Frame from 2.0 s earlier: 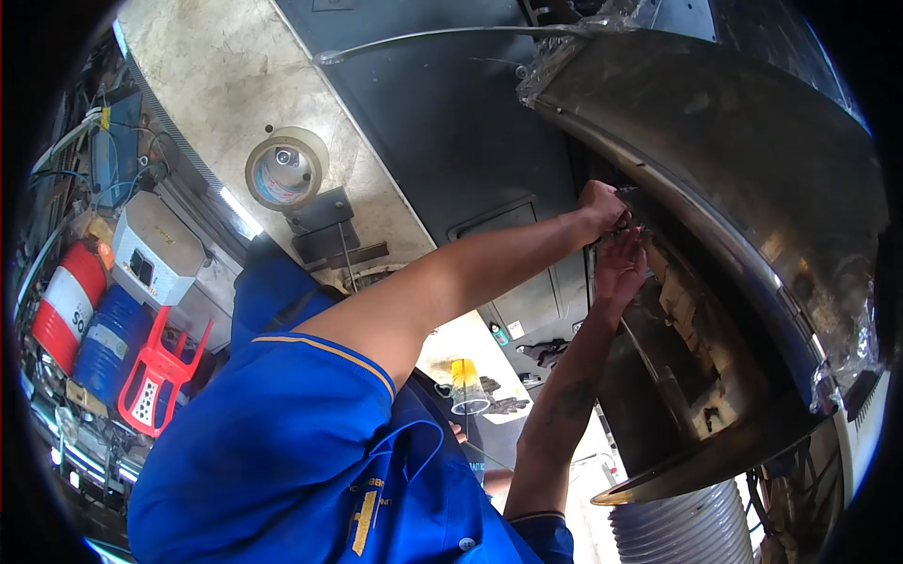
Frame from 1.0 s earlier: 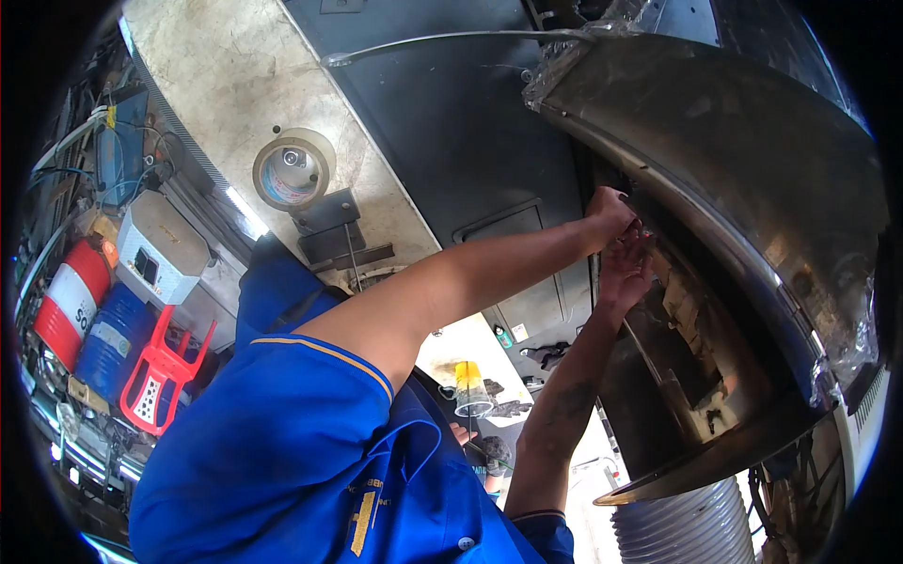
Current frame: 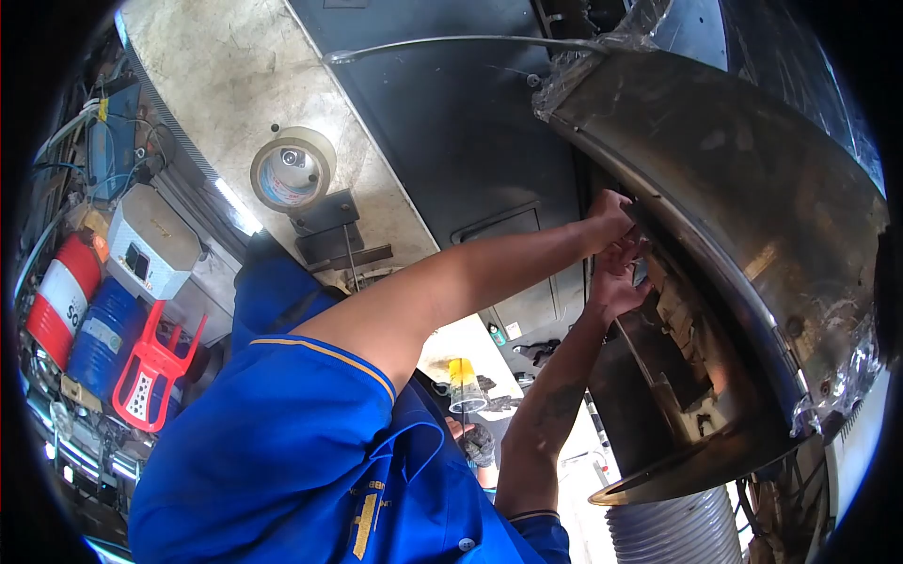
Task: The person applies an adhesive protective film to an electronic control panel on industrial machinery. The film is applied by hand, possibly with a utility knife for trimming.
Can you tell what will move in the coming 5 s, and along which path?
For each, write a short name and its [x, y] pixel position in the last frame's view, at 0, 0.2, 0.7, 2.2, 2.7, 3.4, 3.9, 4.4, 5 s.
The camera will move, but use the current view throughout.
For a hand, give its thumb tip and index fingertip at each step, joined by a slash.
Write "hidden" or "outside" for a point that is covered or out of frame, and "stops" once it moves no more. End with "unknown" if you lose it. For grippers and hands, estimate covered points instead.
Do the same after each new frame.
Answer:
black handheld remote control with worn white casing: hidden hidden [417, 293] [443, 350] [476, 364] [436, 433] [424, 424] [418, 401] [419, 340]
long metal hex key: [350, 257] [350, 257] [350, 257] [367, 350] [370, 293] [346, 266] stops
left hand: [646, 212]/[641, 224] [644, 211]/[638, 223] [559, 211]/[557, 218] [398, 383]/[431, 349] [359, 334]/[351, 321] [441, 535]/[497, 518] [436, 535]/[487, 527] [435, 525]/[479, 511] [435, 445]/[458, 417]
right hand: [654, 276]/[645, 243] [656, 273]/[643, 246] [656, 288]/[646, 247] [416, 397]/[451, 386] [450, 412]/[479, 398] [392, 509]/[462, 486] [376, 508]/[459, 494] [367, 500]/[450, 485] [367, 457]/[445, 424]

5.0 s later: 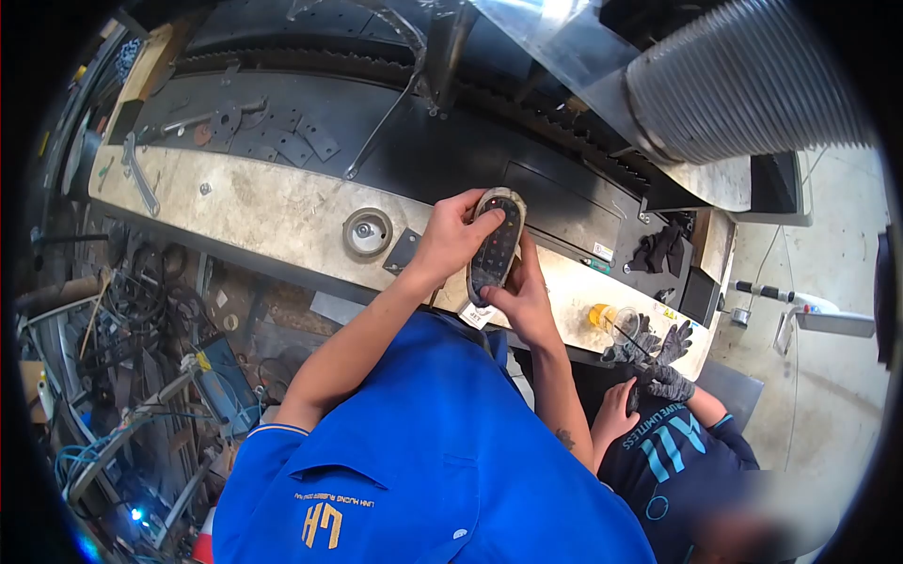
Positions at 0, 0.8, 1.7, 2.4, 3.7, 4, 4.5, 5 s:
strip of clear adhesive tape: hidden hidden [556, 117] [520, 132] [467, 331] [452, 372] [363, 285] [390, 220]
left hand: [499, 217]/[502, 201] [541, 125]/[542, 140] [546, 96]/[544, 103] [519, 138]/[521, 139] [361, 360]/[437, 374] [419, 397]/[426, 380] [358, 304]/[361, 303] [379, 226]/[383, 219]
right hand: [488, 291]/[513, 225] [560, 146]/[547, 145] [582, 119]/[574, 121] [569, 146]/[564, 144] [595, 363]/[582, 347] [559, 366]/[547, 349] [519, 273]/[513, 262] [456, 271]/[454, 262]

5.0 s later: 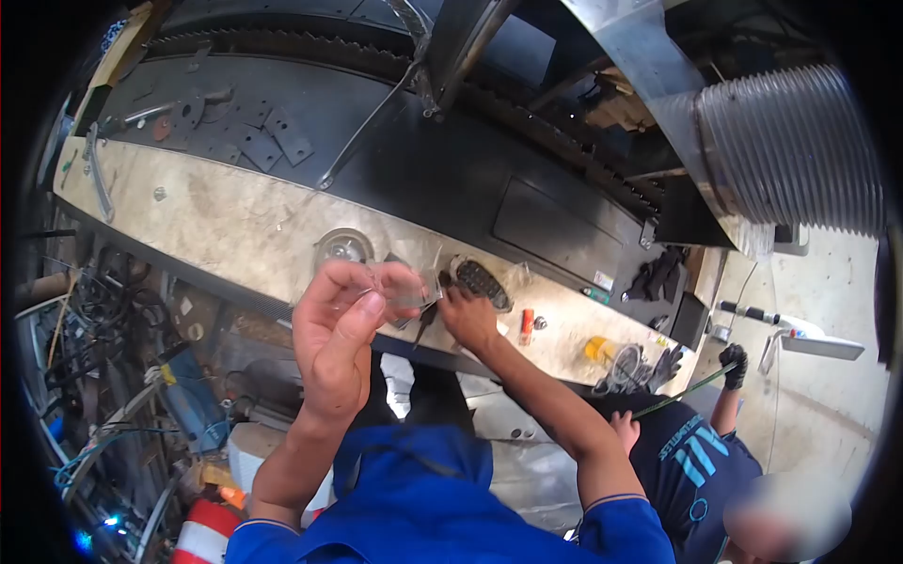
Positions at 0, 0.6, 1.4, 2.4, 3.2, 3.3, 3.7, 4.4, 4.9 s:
strip of clear adhesive tape: [388, 286] [497, 181] [550, 139] [531, 152] [538, 150] [541, 151] [538, 150] [530, 146] [526, 142]
long metal hex key: [430, 303] [515, 248] [656, 159] [664, 147] [662, 152] [662, 152] [661, 150] [661, 151] [669, 156]
left hand: [372, 297]/[376, 282] [474, 194]/[477, 187] [529, 151]/[538, 142] [539, 173]/[537, 162] [529, 171]/[528, 156] [531, 170]/[530, 156] [529, 167]/[528, 153] [524, 164]/[522, 153] [519, 158]/[521, 151]
right hand: [448, 307]/[446, 296] [518, 279]/[518, 271] [655, 178]/[650, 176] [662, 185]/[656, 180] [656, 178]/[641, 192] [657, 176]/[641, 191] [660, 173]/[639, 186] [665, 176]/[647, 176] [659, 188]/[643, 194]

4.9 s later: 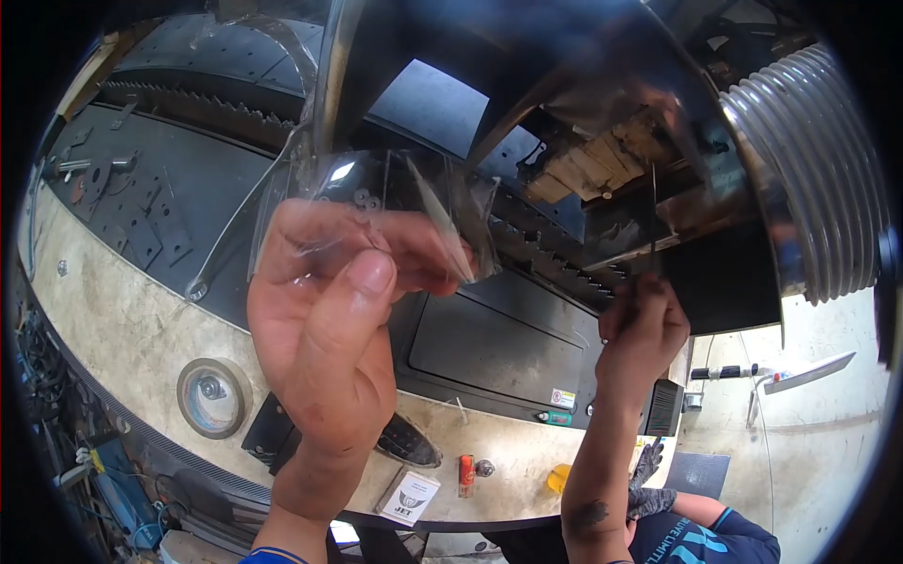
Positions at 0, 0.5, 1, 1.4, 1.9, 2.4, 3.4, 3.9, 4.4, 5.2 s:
strip of clear adhesive tape: [381, 214] [383, 211] [384, 210] [393, 215] [368, 219] [369, 221] [390, 216] [479, 234] [493, 228] [507, 198]
long metal hex key: [655, 223] [628, 209] [613, 198] [626, 195] [627, 195] [628, 193] [630, 201] [450, 377] [427, 383] [427, 383]
left hand: [360, 258]/[372, 240] [355, 260]/[377, 235] [356, 261]/[373, 233] [374, 260]/[386, 231] [390, 262]/[391, 236] [394, 257]/[393, 244] [400, 254]/[403, 235] [479, 235]/[480, 238] [493, 234]/[498, 237] [495, 195]/[498, 201]
right hand: [651, 276]/[627, 289] [626, 259]/[619, 274] [612, 242]/[589, 250] [640, 239]/[614, 245] [639, 241]/[619, 250] [639, 239]/[622, 258] [634, 245]/[619, 274] [478, 393]/[485, 398] [527, 241]/[502, 244] [535, 215]/[529, 214]

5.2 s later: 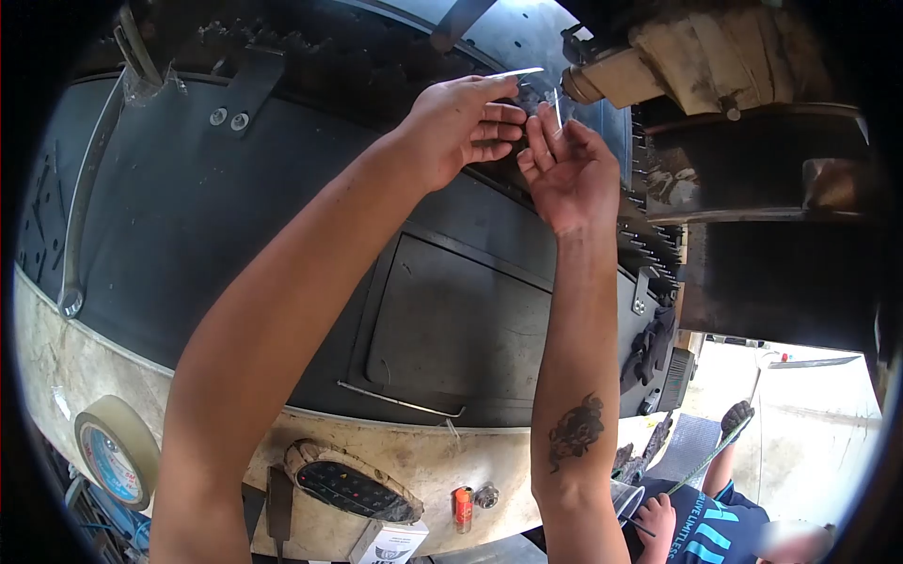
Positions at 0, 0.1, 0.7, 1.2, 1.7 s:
left hand: [516, 83]/[519, 97] [513, 81]/[514, 93] [514, 85]/[511, 95] [512, 79]/[514, 88] [506, 64]/[510, 79]
right hand: [578, 127]/[567, 124] [579, 124]/[568, 121] [587, 122]/[574, 116] [588, 121]/[577, 116] [609, 129]/[583, 115]

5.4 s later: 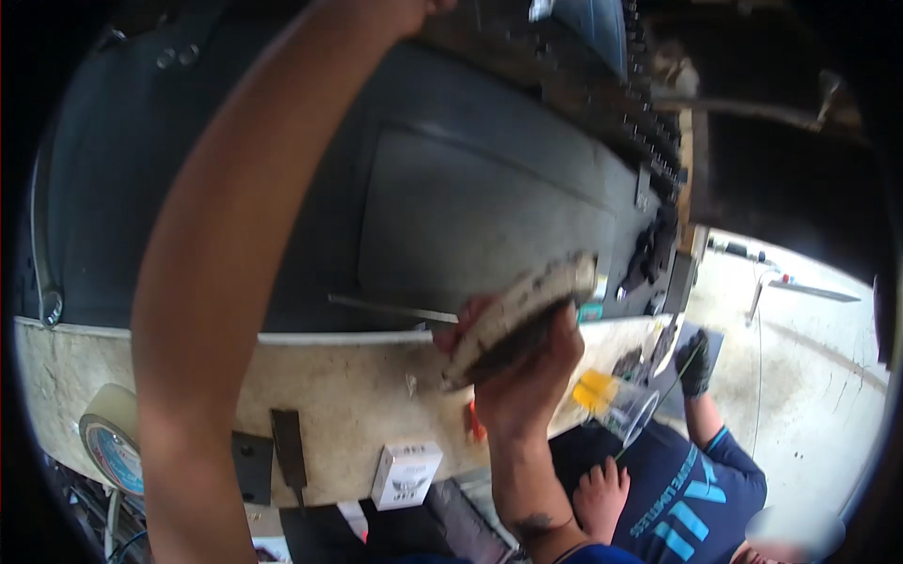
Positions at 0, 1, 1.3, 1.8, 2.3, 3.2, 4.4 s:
strip of clear adhesive tape: hidden outside outside outside outside [555, 13] [764, 350]

